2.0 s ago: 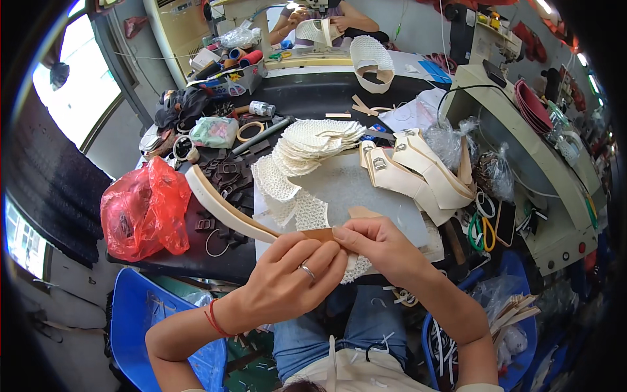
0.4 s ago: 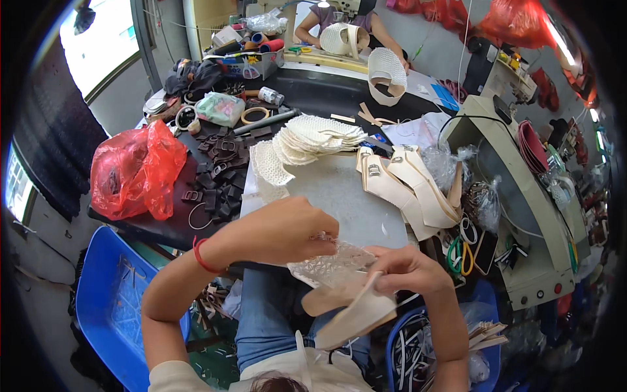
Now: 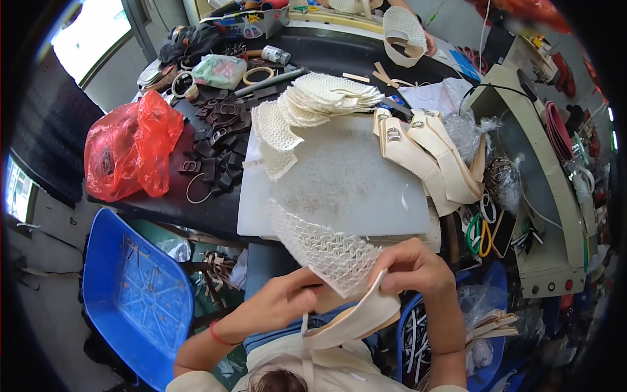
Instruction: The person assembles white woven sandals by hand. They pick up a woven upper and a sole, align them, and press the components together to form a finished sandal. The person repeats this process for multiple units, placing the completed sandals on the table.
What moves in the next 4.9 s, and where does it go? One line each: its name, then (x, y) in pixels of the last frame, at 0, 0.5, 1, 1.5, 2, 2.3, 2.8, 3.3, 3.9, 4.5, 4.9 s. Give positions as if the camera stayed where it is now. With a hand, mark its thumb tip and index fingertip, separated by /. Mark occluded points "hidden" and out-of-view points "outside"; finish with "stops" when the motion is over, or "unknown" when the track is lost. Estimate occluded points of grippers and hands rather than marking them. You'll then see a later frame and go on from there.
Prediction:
white woven sandal upper with cream strap: (333, 269) (320, 250) (321, 252) (321, 253) (318, 248) (327, 244) (323, 247) (324, 254) (327, 254) (308, 258) (362, 166)
left hand: (323, 288)/(332, 280) (311, 236)/(334, 252) (320, 248)/(338, 255) (317, 255)/(335, 251) (334, 301)/(335, 262) (322, 301)/(314, 263) (316, 314)/(308, 267) (308, 311)/(308, 294) (299, 305)/(301, 283) (290, 305)/(291, 284) (294, 248)/(293, 218)
right hand: (381, 288)/(369, 282) (364, 267)/(373, 250) (366, 253)/(382, 242) (363, 254)/(366, 241) (350, 276)/(356, 272) (344, 272)/(357, 279) (343, 276)/(364, 286) (336, 303)/(334, 286) (322, 312)/(323, 282) (321, 313)/(321, 301) (380, 229)/(390, 206)

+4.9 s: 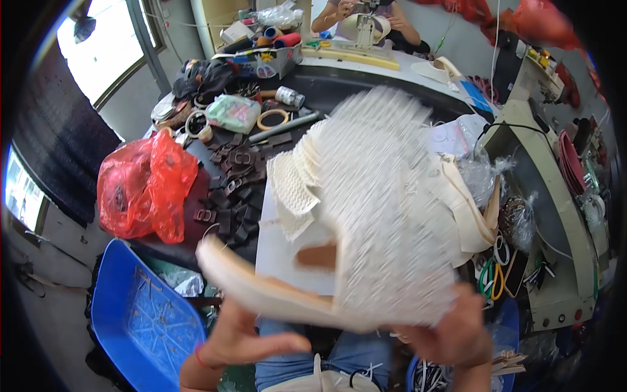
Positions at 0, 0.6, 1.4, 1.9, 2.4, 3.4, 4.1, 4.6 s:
white woven sandal upper with cream strap: (377, 220) (404, 115) stops
white woven upper: hidden (359, 140) (346, 326) (330, 345) (322, 366) (360, 309) (330, 321) (325, 327)
left hand: (312, 324)/(311, 298) (348, 146)/(352, 142) (348, 303)/(351, 285) (343, 308)/(346, 304) (344, 321)/(345, 317) (304, 304)/(303, 287) (297, 300)/(302, 300) (302, 312)/(303, 310)
right hand: (395, 313)/(406, 293) (430, 231)/(422, 218) (403, 313)/(401, 297) (367, 310)/(363, 297) (357, 321)/(356, 312) (408, 275)/(418, 256) (313, 300)/(303, 290) (324, 313)/(312, 301)

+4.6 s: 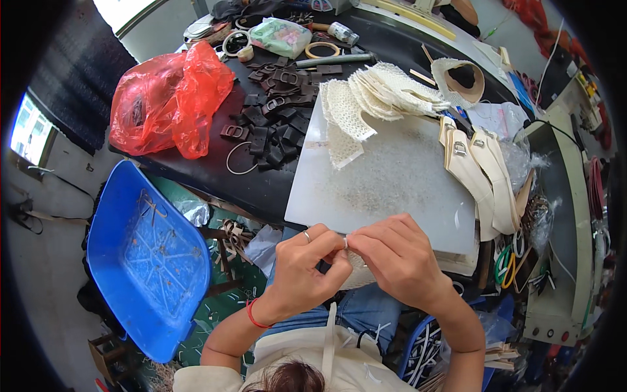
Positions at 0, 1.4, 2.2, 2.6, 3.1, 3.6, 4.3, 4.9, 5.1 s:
white woven upper: (358, 271) (275, 215) (406, 182) (396, 184) stops
cream leather strap with buckle: (496, 179) (496, 179) (497, 173) (496, 185) (462, 258) (395, 310) (377, 322) (383, 334) (388, 332)
left hand: (341, 250)/(342, 247) (354, 170)/(376, 156) (421, 250)/(445, 230) (420, 307)/(444, 293) (442, 303)/(449, 274) (395, 296)/(404, 297) (376, 315)/(381, 324) (363, 325)/(374, 332) (372, 317)/(380, 313)
right hand: (366, 254)/(359, 236) (493, 246)/(501, 232) (490, 190)/(506, 177) (501, 195)/(513, 185) (465, 301)/(478, 284) (412, 311)/(413, 292) (377, 337)/(375, 335) (366, 356)/(356, 355) (378, 337)/(377, 338)

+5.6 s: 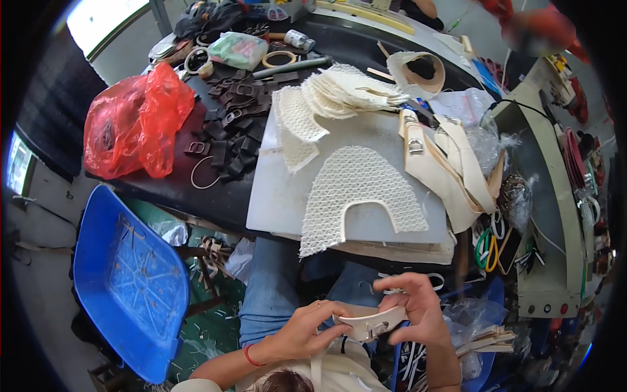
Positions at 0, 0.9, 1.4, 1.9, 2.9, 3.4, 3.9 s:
white woven upper: (355, 181) (355, 181) (352, 196) (351, 198) (343, 210) (331, 211) (328, 182)
cream leather strap with buckle: (370, 322) (352, 305) (383, 297) (368, 291) (365, 288) (363, 287) (363, 283)
left hand: (346, 330)/(347, 318) (288, 244)/(299, 249) (338, 263)/(348, 263) (347, 271)/(355, 270) (347, 295)/(350, 272) (348, 296)/(349, 277) (342, 265)/(343, 260)
right hand: (381, 341)/(387, 281) (363, 297)/(364, 287) (388, 282)/(389, 265) (373, 275)/(377, 257) (371, 280)/(368, 273) (363, 276)/(358, 272) (375, 333)/(383, 321)

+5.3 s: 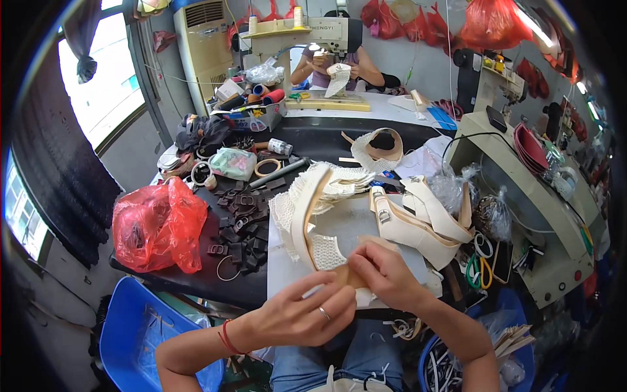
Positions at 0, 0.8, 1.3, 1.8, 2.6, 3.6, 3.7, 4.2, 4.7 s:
white woven upper: (318, 250) (353, 281) (344, 278) (376, 285) (351, 293) (337, 293) stops
cream leather strap with buckle: (312, 211) (353, 224) (446, 307) (400, 316) (377, 350) (367, 327) (367, 326) (362, 335) (351, 344)
left hand: (339, 311)/(343, 307) (264, 249)/(257, 240) (319, 257)/(327, 253) (365, 271)/(361, 268) (344, 318)/(354, 320) (351, 309)/(363, 306) (350, 308)/(363, 306) (362, 346)/(351, 311) (355, 347)/(349, 318)
right hand: (351, 264)/(349, 265) (390, 246)/(390, 232) (514, 251)/(511, 244) (417, 302)/(414, 294) (390, 333)/(379, 327) (386, 308)/(396, 298) (386, 305)/(392, 297) (376, 319)/(378, 312) (363, 325)/(363, 323)

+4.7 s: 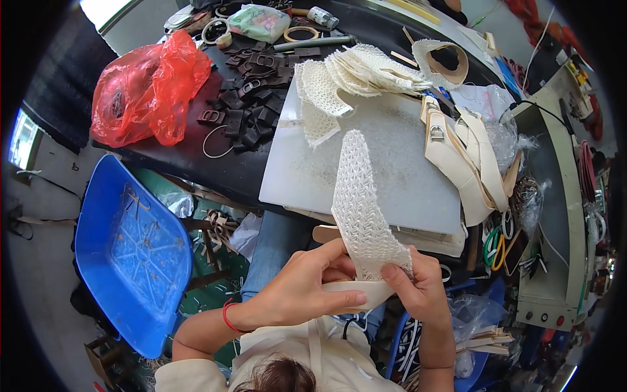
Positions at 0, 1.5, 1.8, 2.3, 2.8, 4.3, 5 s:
white woven upper: (362, 216) (548, 49) (503, 11) (483, 26) (483, 26) hidden hidden
cream leather strap with buckle: (361, 292) (509, 94) (496, 35) (484, 32) hidden hidden hidden
white woven upper: hidden hidden (399, 59) (384, 33) (352, 225) (368, 231) (370, 223)
left hand: (365, 299)/(365, 251) (375, 110)/(384, 98) (382, 67)/(395, 70) (369, 61)/(369, 58) (383, 185)/(380, 180) (371, 207)/(367, 191) (314, 193)/(318, 190)
right hand: (382, 268)/(380, 263) (544, 134)/(548, 138) (482, 38)/(489, 34) (465, 143)/(466, 135) (411, 175)/(419, 158) (407, 253)/(414, 233) (337, 191)/(332, 164)

